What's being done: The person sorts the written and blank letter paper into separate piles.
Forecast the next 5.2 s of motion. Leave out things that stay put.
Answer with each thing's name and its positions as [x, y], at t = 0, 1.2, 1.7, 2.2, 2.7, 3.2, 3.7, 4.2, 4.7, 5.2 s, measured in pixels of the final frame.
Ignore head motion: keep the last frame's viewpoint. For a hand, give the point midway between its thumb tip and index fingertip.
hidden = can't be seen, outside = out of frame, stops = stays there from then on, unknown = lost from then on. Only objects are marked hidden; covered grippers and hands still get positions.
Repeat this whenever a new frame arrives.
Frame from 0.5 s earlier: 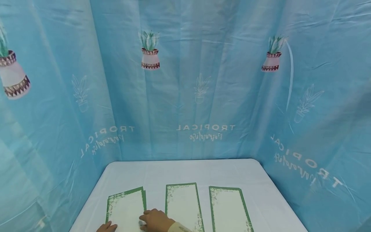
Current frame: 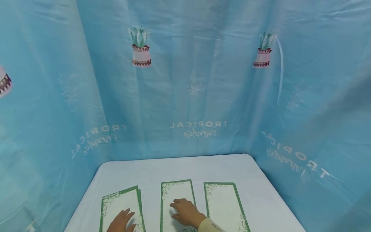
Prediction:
green-bordered letter paper: [178, 206] [178, 207] [178, 209] [178, 210] [179, 207] [200, 197] [225, 205] [226, 210] stops
left hand: [139, 221] [172, 221] [171, 224] [172, 217] [173, 210] [194, 199] [218, 205] [219, 217] [211, 214] [173, 210]
right hand: [171, 212] [189, 217] [189, 218] [188, 213] [191, 207] [212, 199] [236, 205] [237, 216] [233, 215] [196, 210]

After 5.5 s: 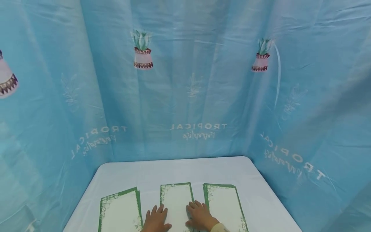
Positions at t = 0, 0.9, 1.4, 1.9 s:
right hand: [187, 217] [187, 216] [187, 209] unknown

